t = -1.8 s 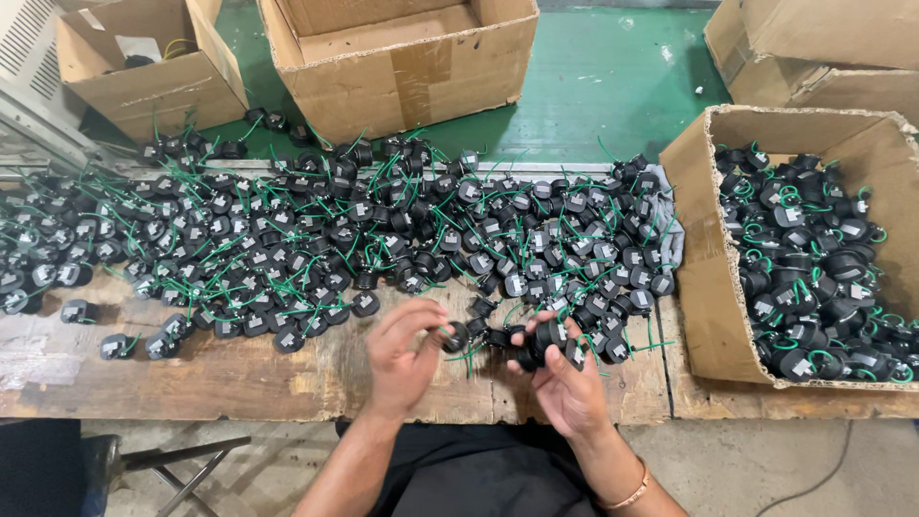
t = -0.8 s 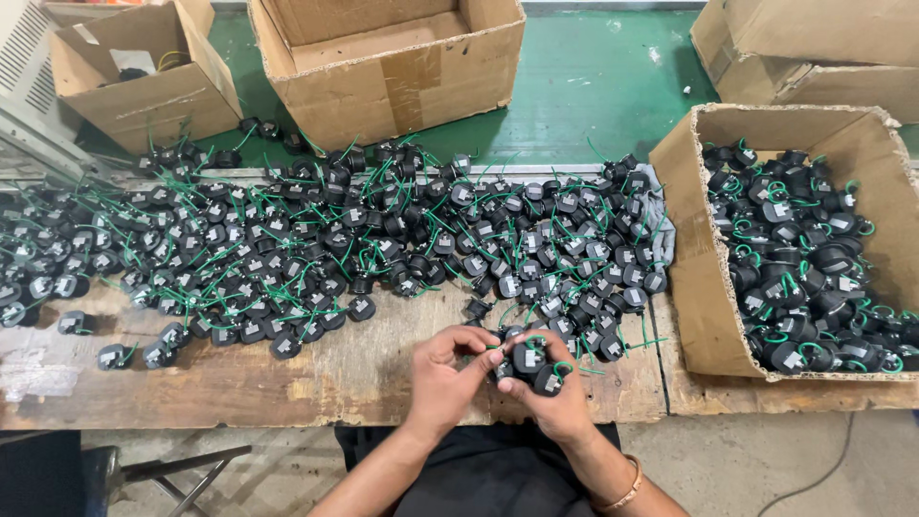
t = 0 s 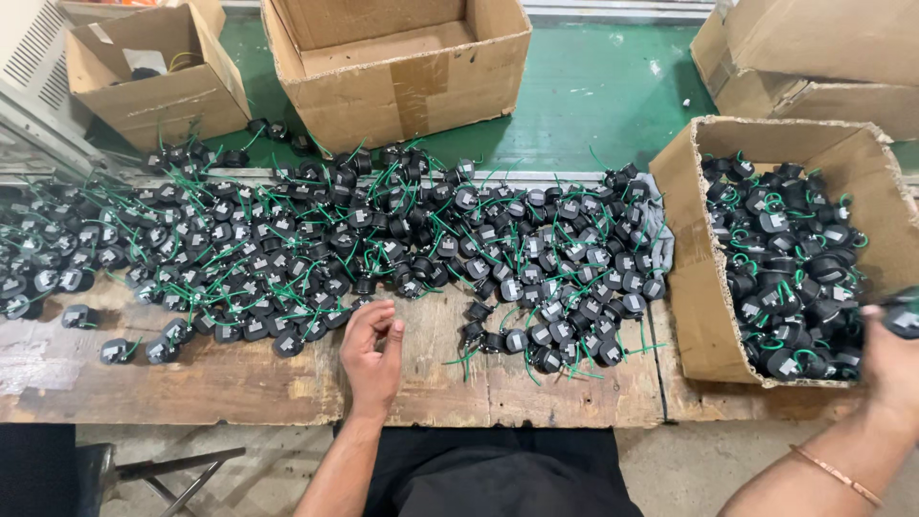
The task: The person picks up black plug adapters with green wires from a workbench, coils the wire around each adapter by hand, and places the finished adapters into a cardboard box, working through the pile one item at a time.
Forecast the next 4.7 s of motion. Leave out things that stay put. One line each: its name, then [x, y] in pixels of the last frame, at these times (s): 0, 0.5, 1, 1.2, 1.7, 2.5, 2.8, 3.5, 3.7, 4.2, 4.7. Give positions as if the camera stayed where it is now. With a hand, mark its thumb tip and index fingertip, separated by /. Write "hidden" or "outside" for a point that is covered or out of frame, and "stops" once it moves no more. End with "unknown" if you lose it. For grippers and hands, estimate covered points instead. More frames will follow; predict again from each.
bunch of black adapters with green wires: [902, 314] [885, 335] hidden hidden hidden hidden hidden hidden hidden hidden hidden
black adapter with green wire: hidden [413, 281] [404, 294] [410, 304] [511, 366] [519, 376] [512, 372] hidden hidden hidden hidden
black adapter with green wire: hidden hidden hidden hidden hidden [399, 266] [466, 322] [507, 366] [499, 371] [526, 358] [524, 350]
black adapter with green wire: hidden hidden hidden hidden hidden hidden hidden hidden hidden [399, 265] [444, 323]
left hand: [399, 319]/[391, 310] [423, 301]/[421, 274] [405, 303]/[410, 291] [410, 310]/[416, 294] [491, 363]/[495, 350] [404, 297]/[416, 268] [445, 326]/[459, 313] [481, 354]/[490, 346] [492, 363]/[482, 354] [412, 293]/[418, 278] [437, 318]/[440, 314]
right hand: [865, 297]/[886, 317] [856, 322]/[878, 309] [607, 349]/[619, 333] [568, 352]/[577, 319] [498, 385]/[498, 354] [494, 380]/[504, 352] [496, 385]/[496, 333] [502, 385]/[502, 351] [495, 389]/[495, 354] [513, 372]/[529, 317] [507, 371]/[514, 321]

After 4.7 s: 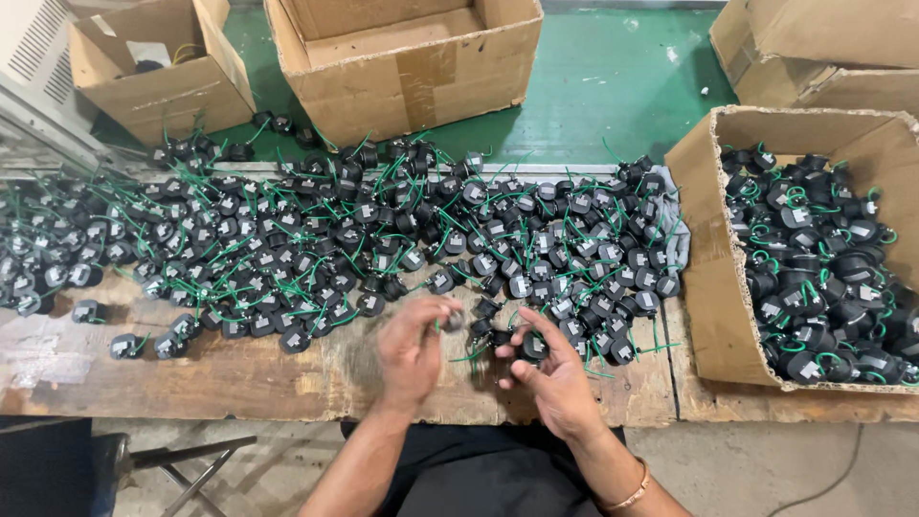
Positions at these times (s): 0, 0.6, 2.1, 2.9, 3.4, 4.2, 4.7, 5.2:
black adapter with green wire: [451, 319] [514, 368] hidden hidden hidden hidden hidden hidden
bunch of black adapters with coiled green wires: hidden hidden [522, 383] [514, 402] [530, 395] [542, 371] [544, 375] [562, 356]
black adapter with green wire: hidden hidden [398, 291] [398, 291] [398, 288] [508, 383] [508, 379] [544, 359]
left hand: [444, 314]/[447, 311] [506, 364]/[494, 355] [493, 342]/[497, 343] [506, 378]/[488, 367] [419, 286]/[395, 257] [499, 357]/[512, 353] [509, 363]/[500, 358] [417, 297]/[412, 275]
right hand: [515, 368]/[522, 317] [495, 387]/[501, 355] [495, 401]/[495, 354] [491, 417]/[497, 385] [502, 414]/[497, 375] [520, 389]/[513, 348] [513, 393]/[521, 352] [560, 373]/[558, 327]

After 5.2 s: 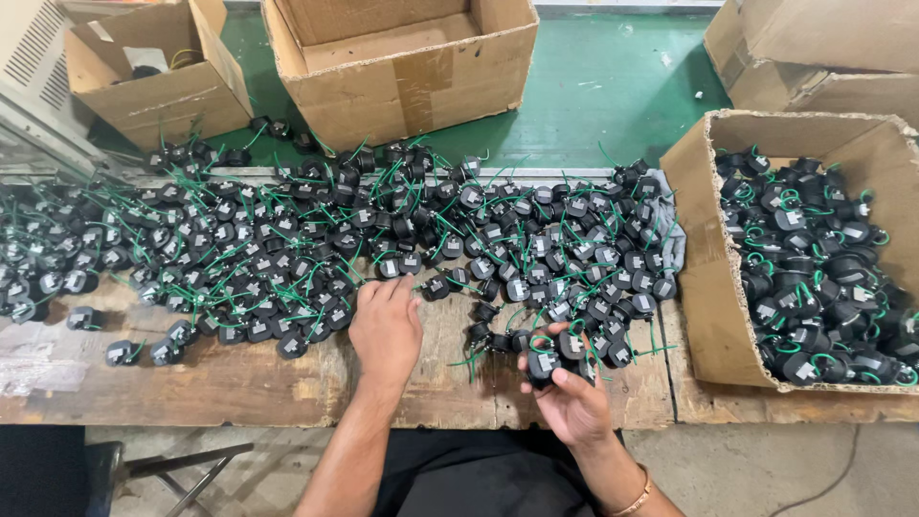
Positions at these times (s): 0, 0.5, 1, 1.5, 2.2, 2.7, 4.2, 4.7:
bunch of black adapters with coiled green wires: [560, 359] [553, 348] [551, 358] [548, 367] [859, 323] [879, 291] hidden hidden
black adapter with green wire: [543, 362] [551, 337] hidden hidden hidden hidden hidden hidden
black adapter with green wire: [435, 289] [439, 301] [516, 374] [515, 379] hidden hidden hidden hidden
black adapter with green wire: [455, 279] [455, 279] [455, 279] [455, 279] [455, 279] [453, 303] [521, 374] [509, 389]
left hand: [415, 301]/[410, 279] [430, 313]/[427, 289] [504, 353]/[511, 346] [519, 365]/[498, 359] [461, 314]/[442, 281] [458, 315]/[445, 265] [489, 344]/[486, 321] [484, 338]/[488, 323]
right hand: [559, 376]/[556, 330] [570, 356]/[563, 315] [534, 383]/[536, 332] [525, 391]/[539, 343] [798, 312]/[885, 313] [860, 264]/[863, 280] [507, 394]/[495, 346] [503, 406]/[493, 365]

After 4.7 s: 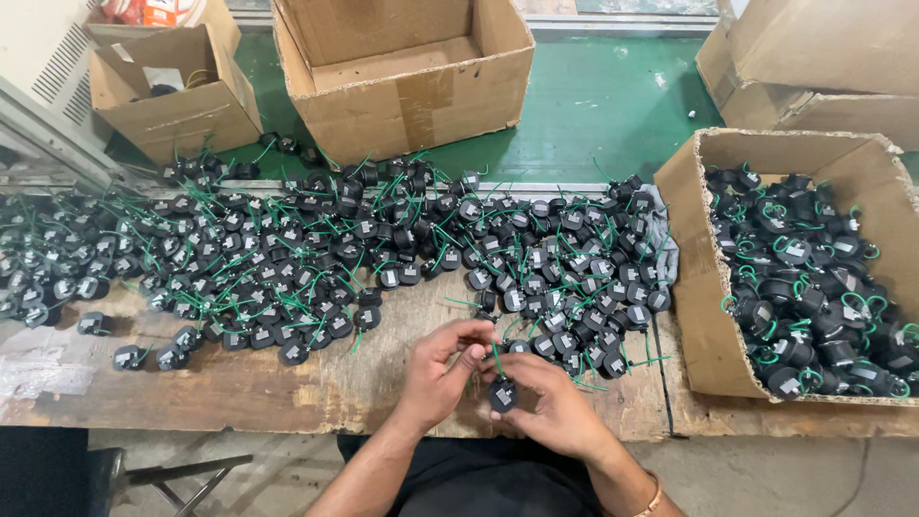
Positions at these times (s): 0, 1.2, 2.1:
black adapter with green wire: [503, 395] [510, 403] [536, 378]
black adapter with green wire: [449, 258] [449, 258] [438, 290]
left hand: [481, 348]/[486, 333] [515, 390]/[503, 376] [446, 294]/[434, 276]
right hand: [500, 417]/[491, 375] [503, 407]/[501, 376] [513, 380]/[513, 342]

